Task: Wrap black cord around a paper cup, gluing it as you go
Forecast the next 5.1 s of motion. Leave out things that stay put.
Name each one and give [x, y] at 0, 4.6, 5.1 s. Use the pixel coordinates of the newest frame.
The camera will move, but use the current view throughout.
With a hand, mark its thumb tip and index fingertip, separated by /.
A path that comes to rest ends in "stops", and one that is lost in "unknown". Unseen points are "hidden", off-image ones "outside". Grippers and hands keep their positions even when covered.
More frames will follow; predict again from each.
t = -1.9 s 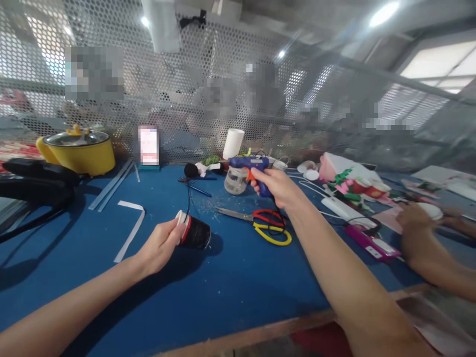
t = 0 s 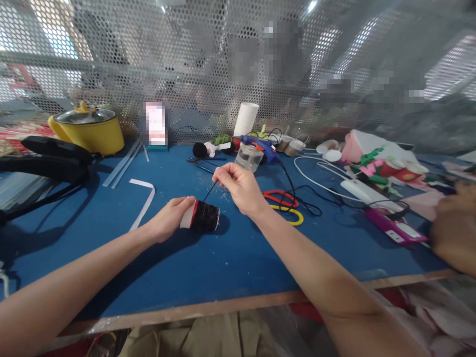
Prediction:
black cord: [210, 191] [202, 178] [202, 178]

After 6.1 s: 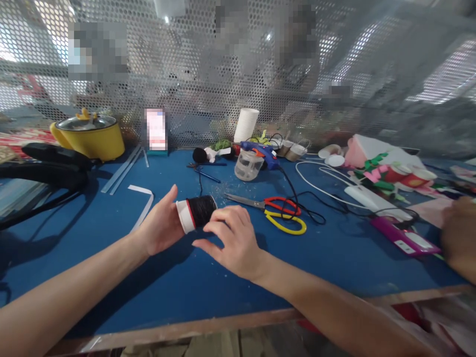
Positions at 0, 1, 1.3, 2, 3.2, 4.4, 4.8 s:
paper cup wrapped in black cord: [197, 213] [200, 216] [201, 226] [203, 226] [204, 228] [197, 226] [197, 226]
blue hot glue gun: [260, 152] [260, 152] [260, 152] [260, 152] [261, 151] [238, 218] [233, 229]
left hand: [180, 186]/[206, 203] [190, 197]/[203, 208] [201, 209]/[201, 226] [197, 212]/[195, 229] [200, 216]/[195, 236] [193, 206]/[192, 223] [191, 208]/[191, 223]
right hand: [194, 244]/[202, 232] [228, 201]/[225, 198] [209, 233]/[205, 213] [223, 203]/[223, 214] [258, 147]/[264, 158] [231, 232]/[234, 232] [231, 239]/[237, 243]

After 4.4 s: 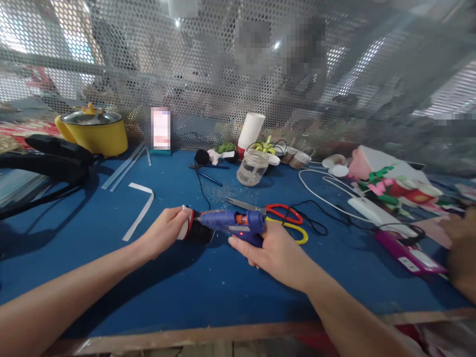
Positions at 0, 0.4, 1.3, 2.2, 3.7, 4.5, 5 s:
paper cup wrapped in black cord: [196, 228] [195, 228] [196, 229] [199, 232] [204, 233] [204, 234] [197, 230]
blue hot glue gun: [239, 223] [234, 235] [235, 237] [240, 235] [247, 224] [246, 223] [238, 238]
left hand: [194, 208]/[192, 226] [192, 210]/[191, 226] [194, 210]/[191, 227] [198, 212]/[196, 231] [196, 218]/[193, 236] [197, 217]/[193, 235] [199, 211]/[196, 231]
right hand: [231, 238]/[234, 238] [232, 245]/[238, 249] [234, 245]/[238, 251] [239, 245]/[247, 253] [241, 239]/[252, 249] [240, 237]/[249, 246] [237, 250]/[245, 258]

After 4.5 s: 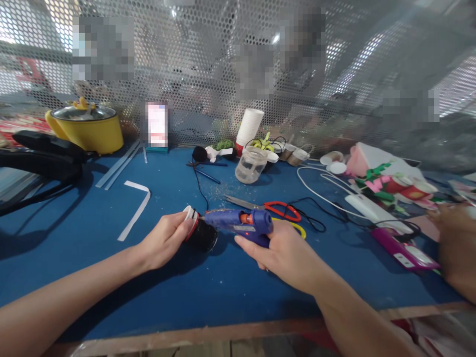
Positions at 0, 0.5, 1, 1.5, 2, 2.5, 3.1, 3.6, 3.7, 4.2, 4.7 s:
paper cup wrapped in black cord: [201, 233] [194, 230] [200, 232] [201, 231] [200, 227] [199, 228] [201, 228] [206, 235] [207, 239] [202, 239] [211, 248]
blue hot glue gun: [244, 223] [236, 238] [241, 224] [240, 216] [267, 151] [263, 147] [265, 152] stops
black cord: [201, 191] [201, 191] [201, 191] [201, 191] [201, 191] [201, 191] [198, 185] [206, 209] [208, 215] [220, 210] [220, 212]
left hand: [194, 217]/[190, 235] [196, 210]/[193, 230] [196, 212]/[197, 231] [195, 216]/[193, 235] [193, 215]/[186, 235] [192, 216]/[184, 236] [194, 239]/[196, 251] [197, 250]/[202, 259] [198, 238]/[199, 253] [198, 214]/[196, 236] [202, 232]/[186, 254]
right hand: [238, 237]/[247, 245] [235, 249]/[243, 258] [236, 237]/[245, 247] [234, 230]/[241, 239] [261, 162]/[262, 168] [266, 143]/[267, 154] [199, 186]/[202, 212] [198, 199]/[197, 211] [207, 190]/[205, 200] [235, 176]/[231, 187] [223, 179]/[222, 191]

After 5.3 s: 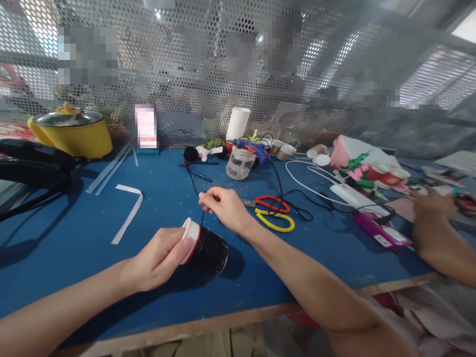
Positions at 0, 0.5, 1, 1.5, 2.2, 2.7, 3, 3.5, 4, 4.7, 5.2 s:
paper cup wrapped in black cord: [205, 248] [185, 222] [195, 212] [196, 213] [191, 223] [193, 238] [193, 236] [191, 232] [189, 228] [192, 229] [188, 229]
blue hot glue gun: [251, 149] [251, 149] [251, 149] [251, 149] [251, 149] [251, 149] [251, 149] [250, 147] [250, 154] [233, 217] [231, 231]
black cord: [203, 213] [190, 189] stops
left hand: [191, 238]/[184, 265] [178, 200]/[180, 217] [186, 214]/[194, 207] [190, 227]/[198, 211] [182, 207]/[186, 218] [193, 217]/[187, 238] [190, 216]/[183, 239] [184, 214]/[187, 238] [182, 217]/[171, 239] [184, 214]/[176, 236] [186, 211]/[180, 233]
right hand: [199, 194]/[201, 205] [204, 193]/[206, 204] [191, 227]/[194, 199] [194, 230]/[199, 199] [191, 241]/[195, 207] [203, 227]/[180, 216] [249, 158]/[230, 170] [250, 151]/[252, 159] [245, 176]/[246, 167] [226, 232]/[231, 238] [224, 240]/[226, 242]

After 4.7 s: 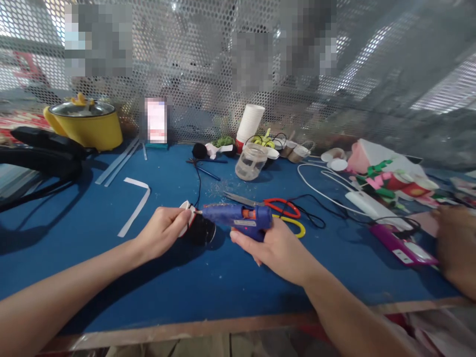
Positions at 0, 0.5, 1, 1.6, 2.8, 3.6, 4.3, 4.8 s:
blue hot glue gun: [242, 218] [238, 232] [237, 238] [241, 225] [238, 238] [245, 222] [246, 226] [245, 217]
right hand: [234, 233]/[239, 240] [232, 241]/[233, 244] [234, 247]/[238, 250] [236, 236]/[236, 242] [234, 248]/[240, 253] [238, 236]/[246, 245] [238, 238]/[250, 249] [238, 233]/[247, 242]

